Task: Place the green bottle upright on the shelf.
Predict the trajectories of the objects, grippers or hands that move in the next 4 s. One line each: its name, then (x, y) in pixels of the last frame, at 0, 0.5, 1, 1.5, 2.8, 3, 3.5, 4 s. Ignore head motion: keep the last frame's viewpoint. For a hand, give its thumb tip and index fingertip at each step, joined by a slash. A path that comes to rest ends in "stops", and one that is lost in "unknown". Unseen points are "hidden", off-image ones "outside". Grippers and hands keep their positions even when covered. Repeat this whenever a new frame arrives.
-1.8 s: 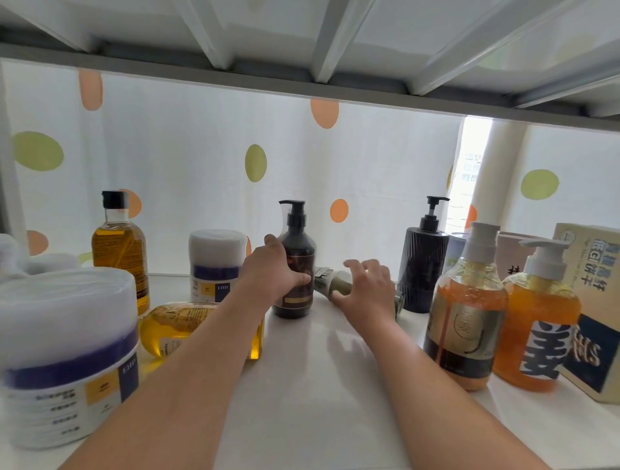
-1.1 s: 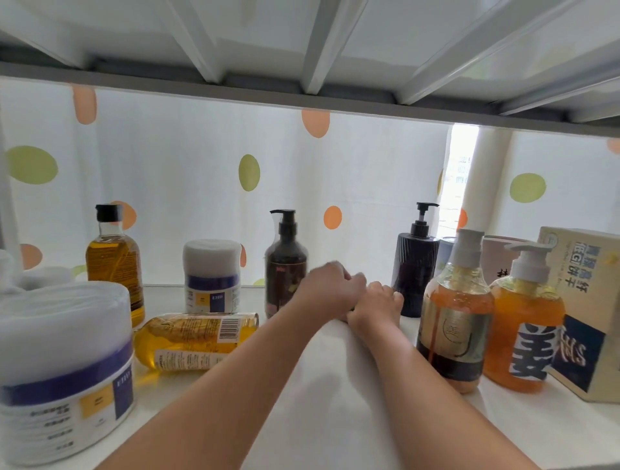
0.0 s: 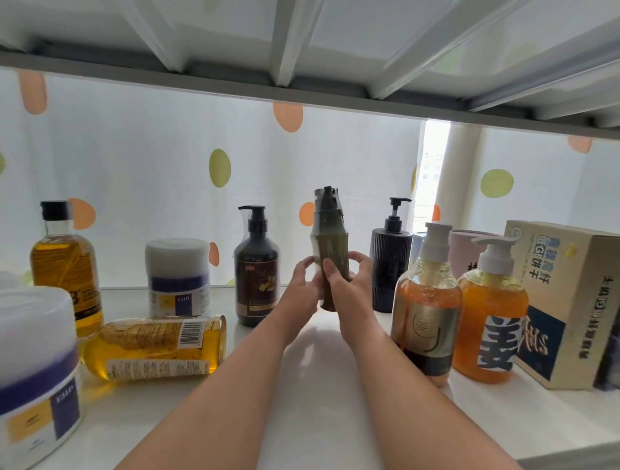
green pump bottle: (330, 248) (331, 253) (323, 251) (317, 252) (330, 260) stops
left hand: (323, 263)/(320, 255) (344, 292)/(319, 257) (351, 294)/(329, 257) (339, 283)/(328, 263) (320, 282)/(334, 273) (324, 283)/(333, 273) (323, 281)/(333, 273) (317, 282)/(334, 277)
right hand: (327, 262)/(342, 253) (342, 262)/(331, 257) (328, 267)/(337, 249) (336, 264)/(313, 270) (359, 277)/(337, 278) (354, 281)/(333, 283) (355, 281)/(335, 287) (360, 281)/(343, 288)

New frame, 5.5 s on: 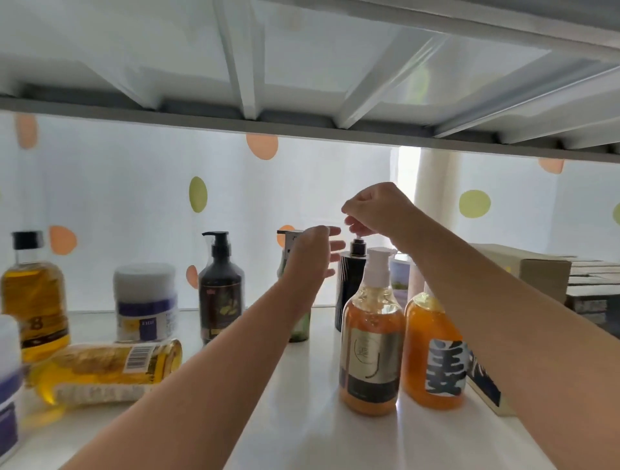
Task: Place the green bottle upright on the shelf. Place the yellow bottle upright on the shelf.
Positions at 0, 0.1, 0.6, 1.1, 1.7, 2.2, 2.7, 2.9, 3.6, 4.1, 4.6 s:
yellow bottle with black cap: (99, 373) (99, 373) (99, 373) (87, 374) (94, 362) (100, 355) (106, 344) (110, 345) (117, 353) (115, 349) (145, 334)
left hand: (325, 230)/(343, 232) (303, 226)/(322, 228) (155, 302)/(185, 293) (104, 347)/(132, 349) (106, 350)/(111, 335) (118, 348)/(121, 357) (114, 348)/(122, 347) (117, 351)/(116, 353) (130, 354)/(121, 359) (115, 357)/(110, 353) (123, 358)/(91, 351)
right hand: (346, 209)/(345, 217) (334, 202)/(331, 212) (169, 300)/(169, 304) (115, 377)/(129, 325) (123, 386)/(145, 321) (116, 379)/(137, 325) (117, 369)/(146, 317) (118, 373)/(152, 316) (133, 363)/(160, 322) (131, 358)/(156, 327) (146, 363)/(166, 328)

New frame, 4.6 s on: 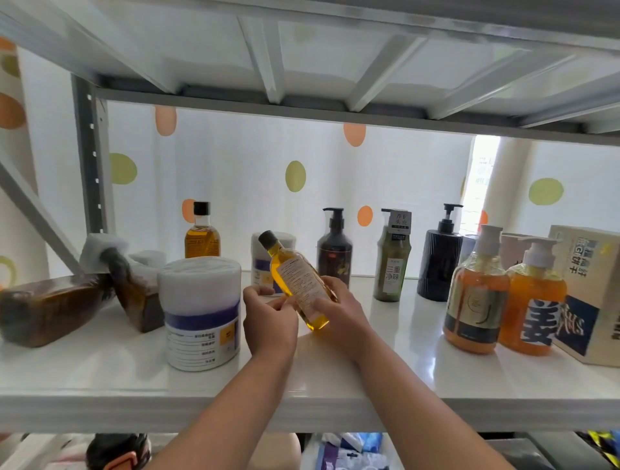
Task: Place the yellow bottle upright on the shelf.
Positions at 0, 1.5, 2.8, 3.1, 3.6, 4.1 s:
yellow bottle with black cap: (297, 282) (305, 260) (332, 282) (338, 284) (385, 286) (416, 288)
left hand: (291, 296)/(272, 289) (322, 284)/(287, 263) (321, 289)/(317, 286) (331, 296)/(321, 289) (376, 310)/(365, 302) (422, 331)/(393, 309)
right hand: (309, 300)/(311, 278) (284, 322)/(316, 270) (309, 325)/(312, 298) (326, 334)/(343, 307) (374, 337)/(391, 307) (408, 339)/(411, 317)

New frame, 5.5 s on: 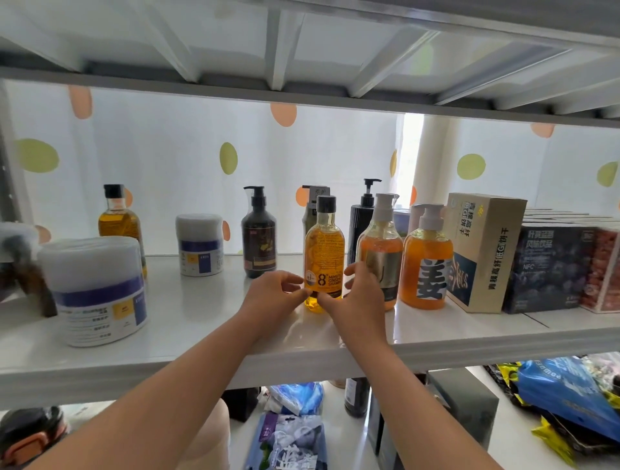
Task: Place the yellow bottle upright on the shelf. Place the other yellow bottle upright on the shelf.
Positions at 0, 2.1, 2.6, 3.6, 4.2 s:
yellow bottle with black cap: (120, 229) (116, 227) (152, 216) (266, 259) (264, 257)
left hand: (311, 286)/(304, 276) (130, 230)/(117, 213) (157, 211)/(146, 196) (279, 261)/(260, 226) (271, 305)/(254, 269)
right hand: (317, 285)/(342, 268) (99, 237)/(129, 228) (143, 228)/(151, 219) (255, 271)/(262, 252) (255, 310)/(264, 276)

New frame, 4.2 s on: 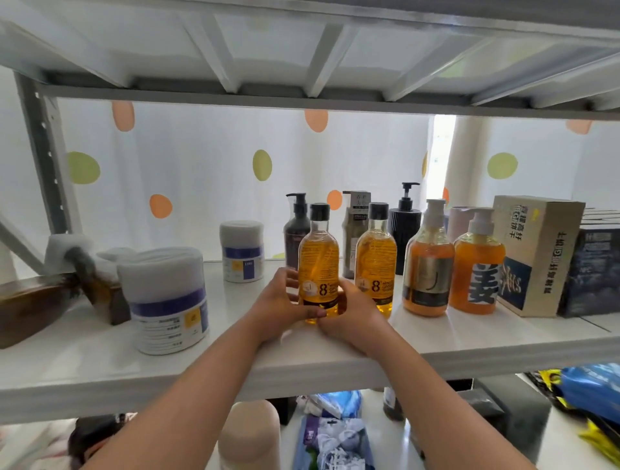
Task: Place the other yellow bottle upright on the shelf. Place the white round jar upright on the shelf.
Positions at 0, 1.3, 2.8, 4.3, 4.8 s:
white round jar with purple band: (165, 300) (165, 300) (164, 300) (235, 288) (240, 288)
left hand: (327, 312)/(305, 276) (312, 306)/(308, 284) (155, 305)/(136, 275) (211, 291)/(212, 274) (220, 308)/(217, 281)
right hand: (312, 317)/(317, 283) (311, 313)/(319, 288) (147, 338)/(196, 280) (226, 327)/(259, 289) (234, 325)/(258, 284)

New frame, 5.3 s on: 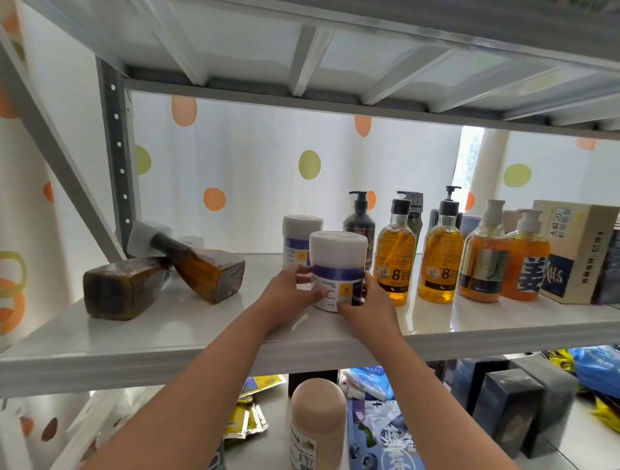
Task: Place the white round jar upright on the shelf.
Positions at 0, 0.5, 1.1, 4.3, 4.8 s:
white round jar with purple band: (299, 239) (299, 239) (299, 239) (285, 248) (280, 259)
left hand: (327, 288)/(315, 267) (326, 287)/(315, 265) (326, 287)/(316, 265) (301, 237)/(283, 205) (303, 246)/(280, 221)
right hand: (338, 301)/(347, 273) (338, 301)/(348, 273) (330, 303)/(348, 270) (300, 202)/(298, 201) (292, 212)/(291, 221)

